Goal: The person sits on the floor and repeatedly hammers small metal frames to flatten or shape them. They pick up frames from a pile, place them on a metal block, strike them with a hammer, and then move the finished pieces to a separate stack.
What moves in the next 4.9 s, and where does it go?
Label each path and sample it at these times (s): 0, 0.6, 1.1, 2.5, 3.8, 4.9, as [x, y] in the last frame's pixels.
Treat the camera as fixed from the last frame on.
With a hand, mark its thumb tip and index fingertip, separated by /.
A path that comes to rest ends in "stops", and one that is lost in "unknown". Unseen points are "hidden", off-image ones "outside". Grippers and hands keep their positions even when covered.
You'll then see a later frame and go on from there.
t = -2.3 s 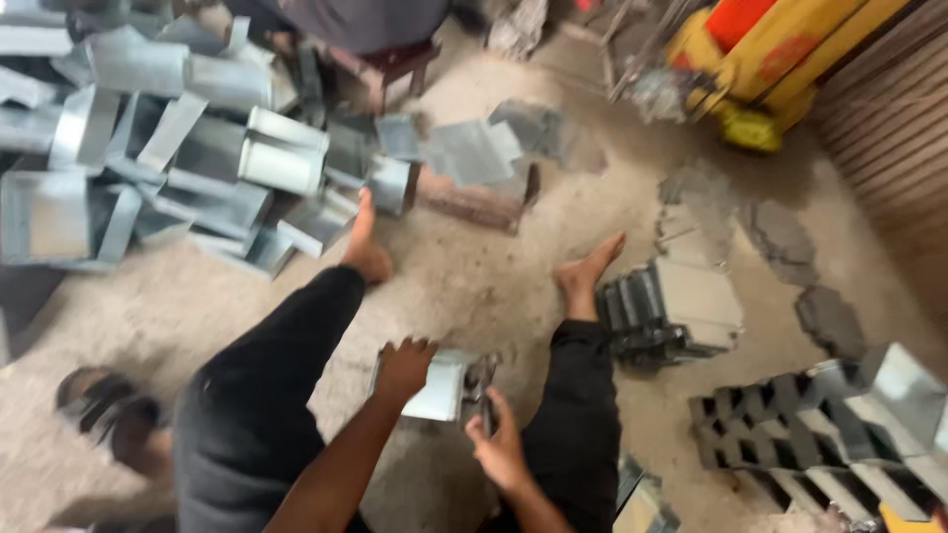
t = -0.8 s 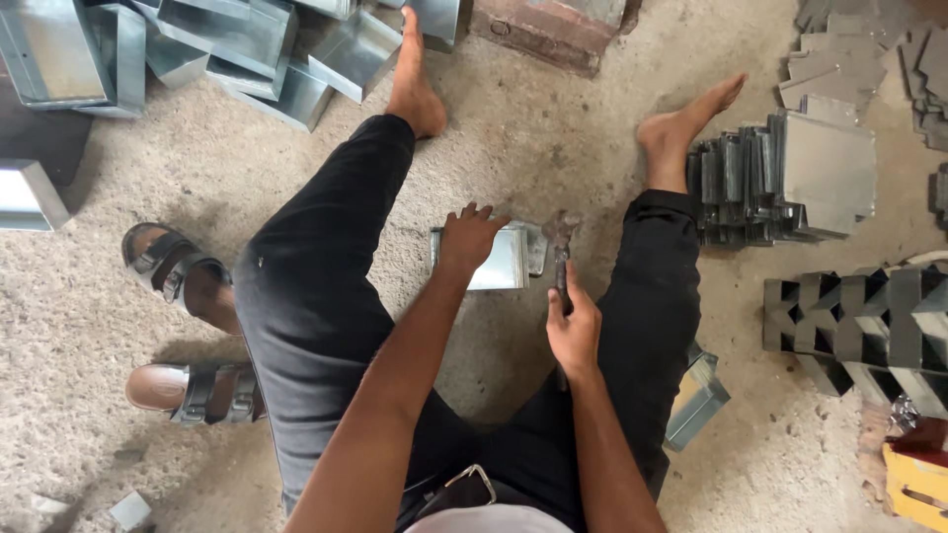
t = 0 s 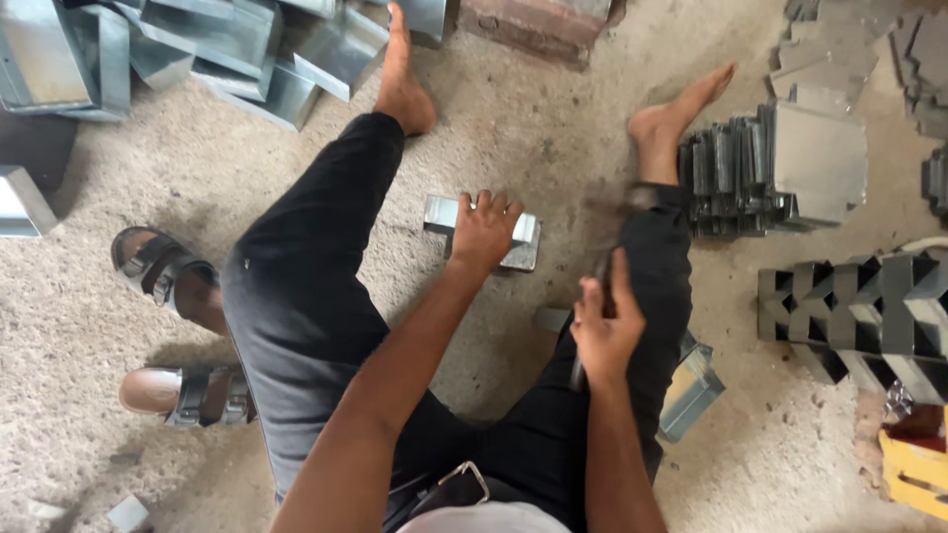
claw hammer: [604, 259] [585, 237] [562, 269] [529, 236] [581, 242] [565, 280]
shallow galvanized metal tray: [478, 221] [478, 224] [475, 225] [535, 206] [482, 232] [481, 235]
right hand: [589, 285]/[618, 255] [575, 274]/[594, 241] [558, 287]/[569, 254] [533, 279]/[536, 233] [572, 262]/[589, 234] [555, 295]/[569, 269]

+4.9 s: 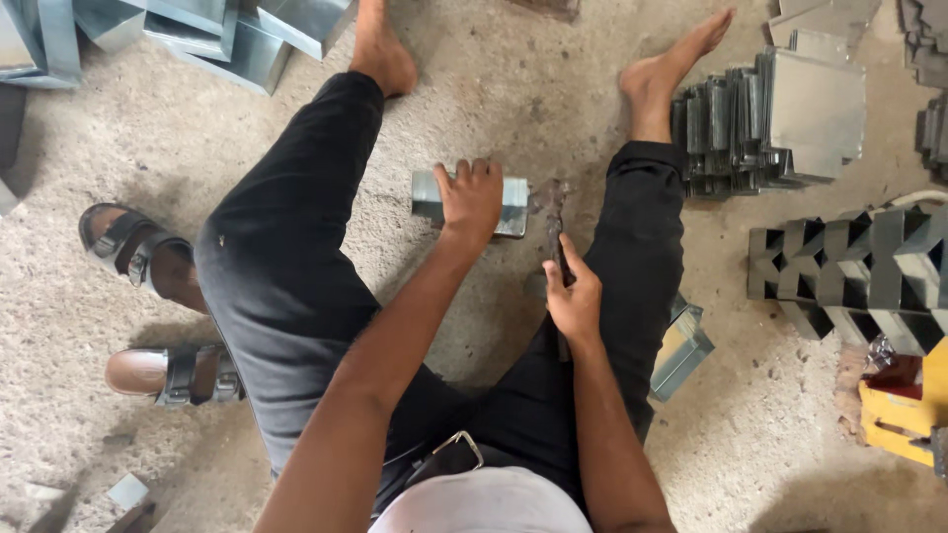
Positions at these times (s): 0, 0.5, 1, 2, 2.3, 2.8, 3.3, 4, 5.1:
claw hammer: [557, 244] [545, 241] [541, 244] [547, 254] [545, 261] [531, 227] [566, 205] [693, 217] [596, 243]
shallow galvanized metal tray: [470, 197] [462, 171] [461, 173] [465, 171] [454, 154] [451, 159] [451, 160] [460, 190] [454, 193]
left hand: [486, 183]/[488, 169] [463, 200]/[486, 193] [461, 182]/[474, 178] [443, 190]/[444, 192] [477, 193]/[467, 184] [469, 203]/[465, 195] [463, 200]/[467, 193] [495, 168]/[475, 176] [485, 167]/[469, 180]
right hand: [547, 260]/[562, 232] [537, 262]/[555, 231] [528, 272]/[547, 234] [533, 272]/[550, 240] [535, 268]/[546, 247] [519, 255]/[537, 222] [546, 254]/[573, 226] [638, 285]/[683, 261] [562, 281]/[578, 281]

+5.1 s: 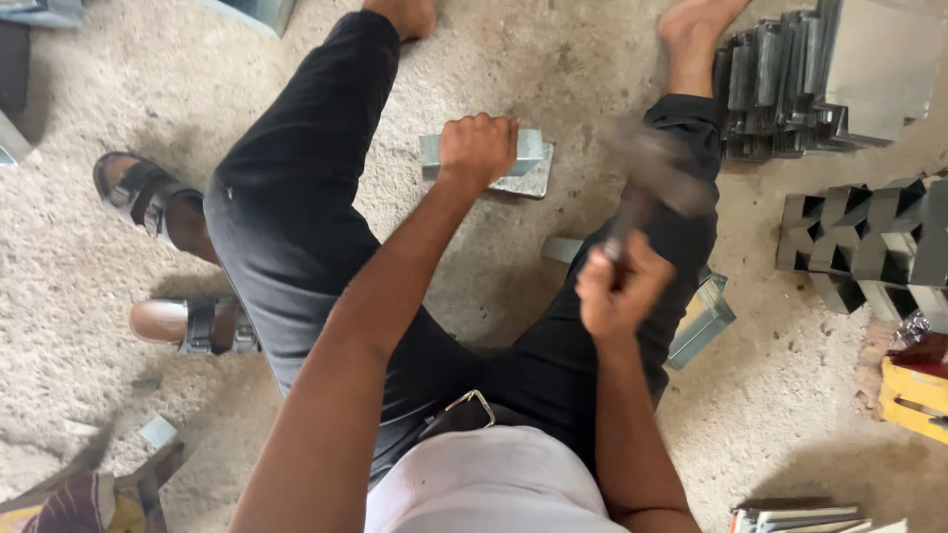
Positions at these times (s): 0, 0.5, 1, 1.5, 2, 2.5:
claw hammer: [634, 210] [579, 268] [540, 220] [688, 175] [618, 224] [567, 211]
shallow galvanized metal tray: [481, 151] [553, 132] [545, 128] [539, 133] [540, 124] [482, 164]
left hand: [516, 123]/[498, 137] [509, 131]/[506, 126] [492, 128]/[494, 148] [486, 127]/[491, 143] [494, 117]/[497, 126] [460, 99]/[456, 105]
right hand: [593, 249]/[611, 250] [559, 301]/[589, 256] [540, 269]/[554, 238] [642, 242]/[643, 250] [606, 237]/[623, 222] [551, 224]/[569, 200]

